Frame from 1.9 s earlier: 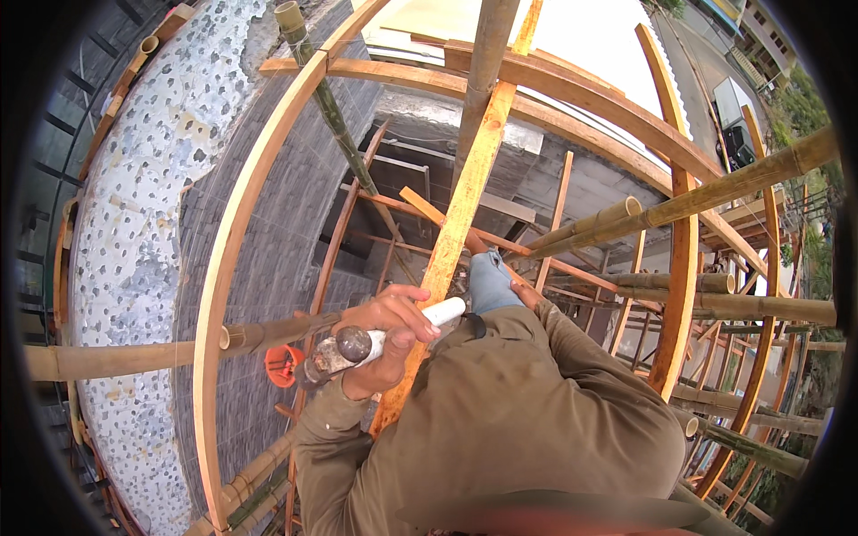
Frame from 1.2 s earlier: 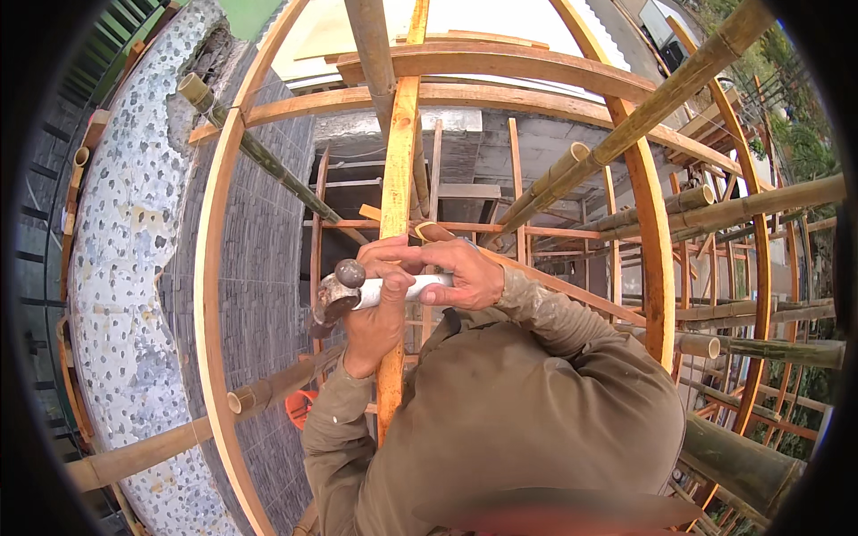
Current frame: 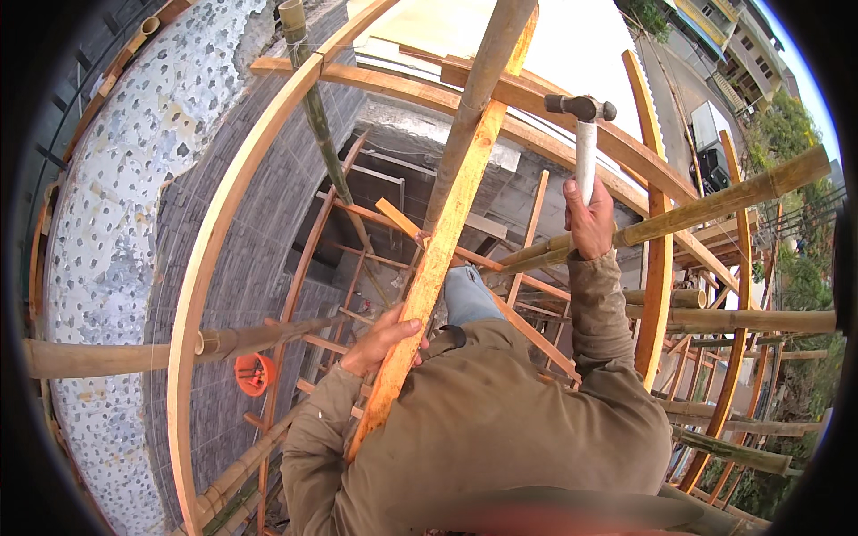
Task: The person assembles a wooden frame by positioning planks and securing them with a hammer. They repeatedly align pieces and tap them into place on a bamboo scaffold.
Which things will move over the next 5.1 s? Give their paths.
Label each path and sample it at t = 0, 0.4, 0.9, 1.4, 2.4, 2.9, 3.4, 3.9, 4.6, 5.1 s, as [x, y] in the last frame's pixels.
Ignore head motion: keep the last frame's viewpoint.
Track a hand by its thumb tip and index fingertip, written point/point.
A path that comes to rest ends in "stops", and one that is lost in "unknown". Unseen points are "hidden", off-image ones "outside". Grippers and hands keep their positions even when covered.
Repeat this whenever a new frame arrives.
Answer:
white-handled hammer: [586, 141] [599, 71] [578, 86] [612, 78] [620, 98] [603, 134] [605, 146] [612, 133] [607, 134] [605, 134]
short reddish-brown wooden plank: [610, 138] [610, 138] [592, 129] [641, 125] [661, 119] [644, 138] [647, 149] [645, 145] [640, 147] [638, 151]
left hand: [418, 322]/[427, 312] [418, 322]/[426, 310] [415, 329]/[423, 316] [405, 331]/[415, 318] [405, 335]/[412, 324] [408, 336]/[416, 320] [412, 329]/[419, 313] [417, 331]/[426, 317] [420, 328]/[427, 308] [421, 329]/[428, 309]
right hand: [566, 181]/[566, 185] [601, 109]/[615, 109] [588, 127]/[594, 117] [621, 110]/[627, 108] [650, 115]/[652, 116] [635, 140]/[633, 138] [634, 145]/[633, 145] [639, 141]/[641, 132] [630, 143]/[628, 140] [628, 148]/[625, 144]

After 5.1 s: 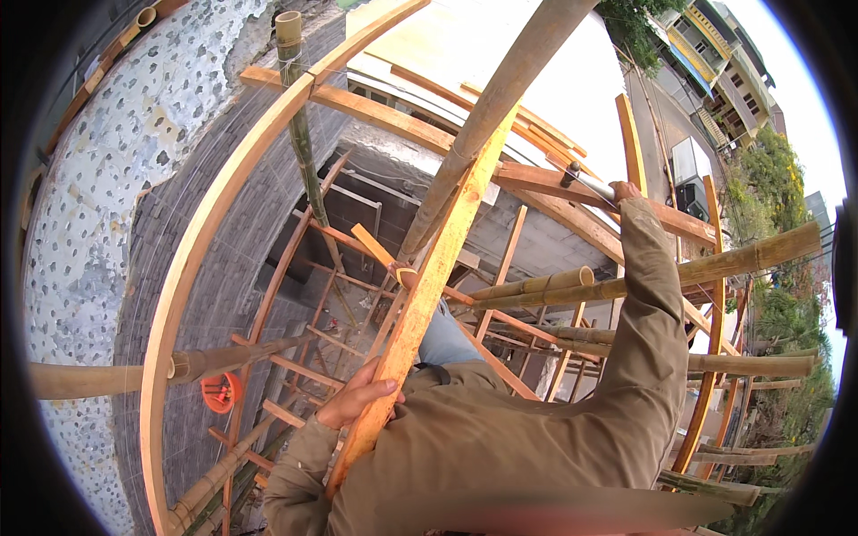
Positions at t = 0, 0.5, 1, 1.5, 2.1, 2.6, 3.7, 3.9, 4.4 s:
white-handled hammer: [590, 181] [590, 179] [633, 133] [501, 267] [453, 317] [385, 341] [298, 402] [302, 388] [302, 407]
short reddish-brown wooden plank: [622, 201] [621, 200] [621, 198] [621, 198] [621, 198] [621, 198] [640, 127] [567, 76] [455, 79]
left hand: [396, 382]/[402, 358] [394, 382]/[402, 366] [394, 379]/[400, 358] [399, 372]/[408, 351] [389, 371]/[404, 361] [390, 345]/[391, 338] [299, 381]/[301, 382] [308, 370]/[308, 369] [310, 385]/[310, 389]
right hand: [612, 196]/[609, 192] [611, 192]/[610, 186] [633, 161]/[648, 166] [493, 289]/[502, 296] [452, 334]/[465, 328] [403, 359]/[397, 336] [629, 143]/[637, 114] [542, 78]/[563, 63] [428, 68]/[436, 51]

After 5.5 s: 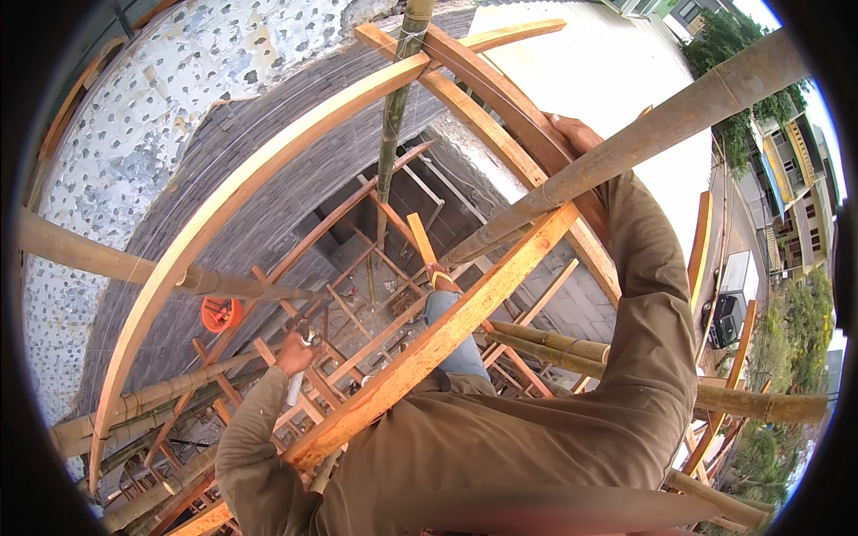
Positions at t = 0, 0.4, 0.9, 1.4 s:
right hand: [545, 123]/[541, 116] [569, 128]/[554, 116] [587, 149]/[576, 130] [576, 146]/[562, 135]

